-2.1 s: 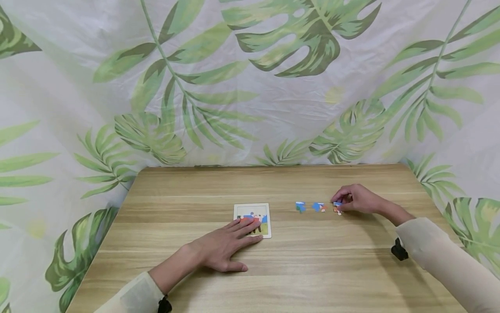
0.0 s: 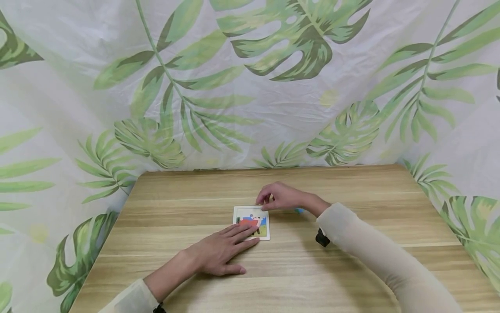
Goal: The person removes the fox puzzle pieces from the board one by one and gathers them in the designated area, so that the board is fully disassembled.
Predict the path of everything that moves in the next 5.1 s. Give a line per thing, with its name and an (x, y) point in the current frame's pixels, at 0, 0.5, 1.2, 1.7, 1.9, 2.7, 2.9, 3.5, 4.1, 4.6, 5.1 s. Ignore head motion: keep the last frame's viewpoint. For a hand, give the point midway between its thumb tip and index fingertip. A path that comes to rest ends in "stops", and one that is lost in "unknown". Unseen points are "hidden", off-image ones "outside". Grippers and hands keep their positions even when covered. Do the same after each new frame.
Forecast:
red puzzle piece with dark green edge: (241, 222) (241, 222) (241, 222) (242, 222) (243, 222) (243, 222) (243, 223) (243, 222) (243, 219) (252, 216) (270, 215)
right hand: (251, 206) (238, 212) (232, 218) (232, 219) (232, 219) (232, 218) (231, 218) (232, 218) (233, 214) (241, 212) (259, 210)

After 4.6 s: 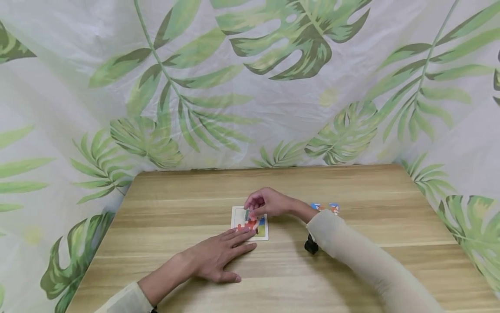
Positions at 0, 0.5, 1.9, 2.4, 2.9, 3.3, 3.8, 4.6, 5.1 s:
red puzzle piece with dark green edge: (251, 217) (268, 215) (301, 225) stops
right hand: (240, 212) (257, 210) (289, 222) (288, 223) (287, 222) (278, 220) (255, 217) (241, 220) (241, 219)

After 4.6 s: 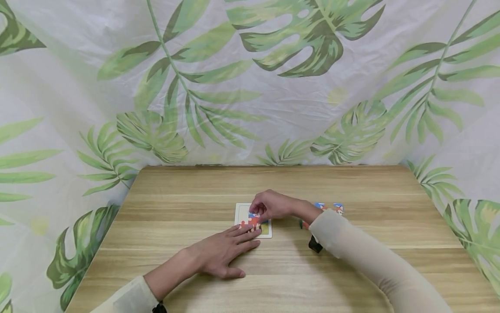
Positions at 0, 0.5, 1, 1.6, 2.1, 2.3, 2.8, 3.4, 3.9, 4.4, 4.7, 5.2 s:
red and blue center puzzle piece: (254, 219) (254, 220) (253, 219) (254, 219) (253, 218) (254, 217) (265, 212) (290, 215) (308, 218) (321, 221) (324, 223) (324, 224)
right hand: (245, 217) (245, 216) (246, 217) (246, 216) (244, 213) (245, 211) (258, 206) (281, 210) (299, 211) (312, 214) (315, 216) (313, 220)

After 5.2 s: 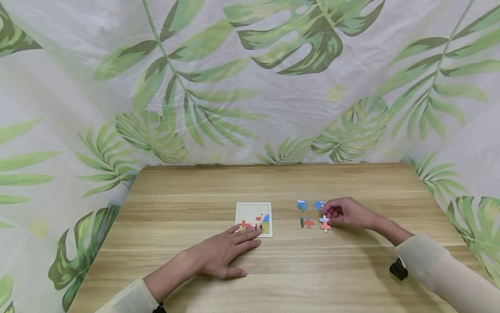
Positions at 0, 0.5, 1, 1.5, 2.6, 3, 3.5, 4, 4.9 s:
right hand: (314, 219) (313, 218) (297, 214) (279, 213) (254, 214) stops

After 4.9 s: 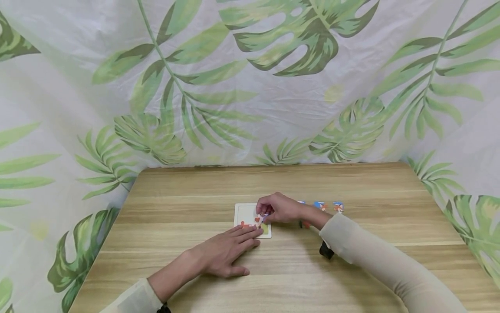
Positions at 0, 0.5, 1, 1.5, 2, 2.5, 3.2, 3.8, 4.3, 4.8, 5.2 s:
white and blue fox face puzzle piece: (261, 219) (261, 218) (266, 215) (281, 215) (301, 215) (323, 216) (341, 221) (343, 223) stops
right hand: (252, 218) (252, 217) (258, 213) (271, 213) (292, 212) (311, 214) (329, 219) (332, 221) (331, 222) (330, 220) (313, 213)

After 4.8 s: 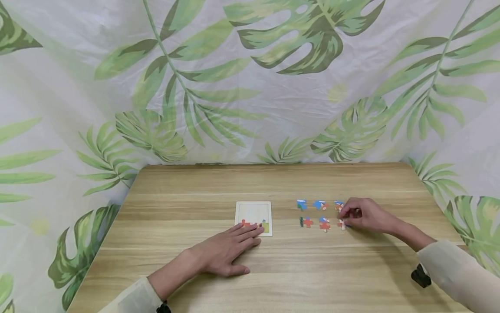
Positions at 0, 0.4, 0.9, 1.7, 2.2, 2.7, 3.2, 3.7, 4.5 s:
right hand: (331, 219) (314, 212) (290, 212) (257, 211) (242, 214) (237, 219) stops

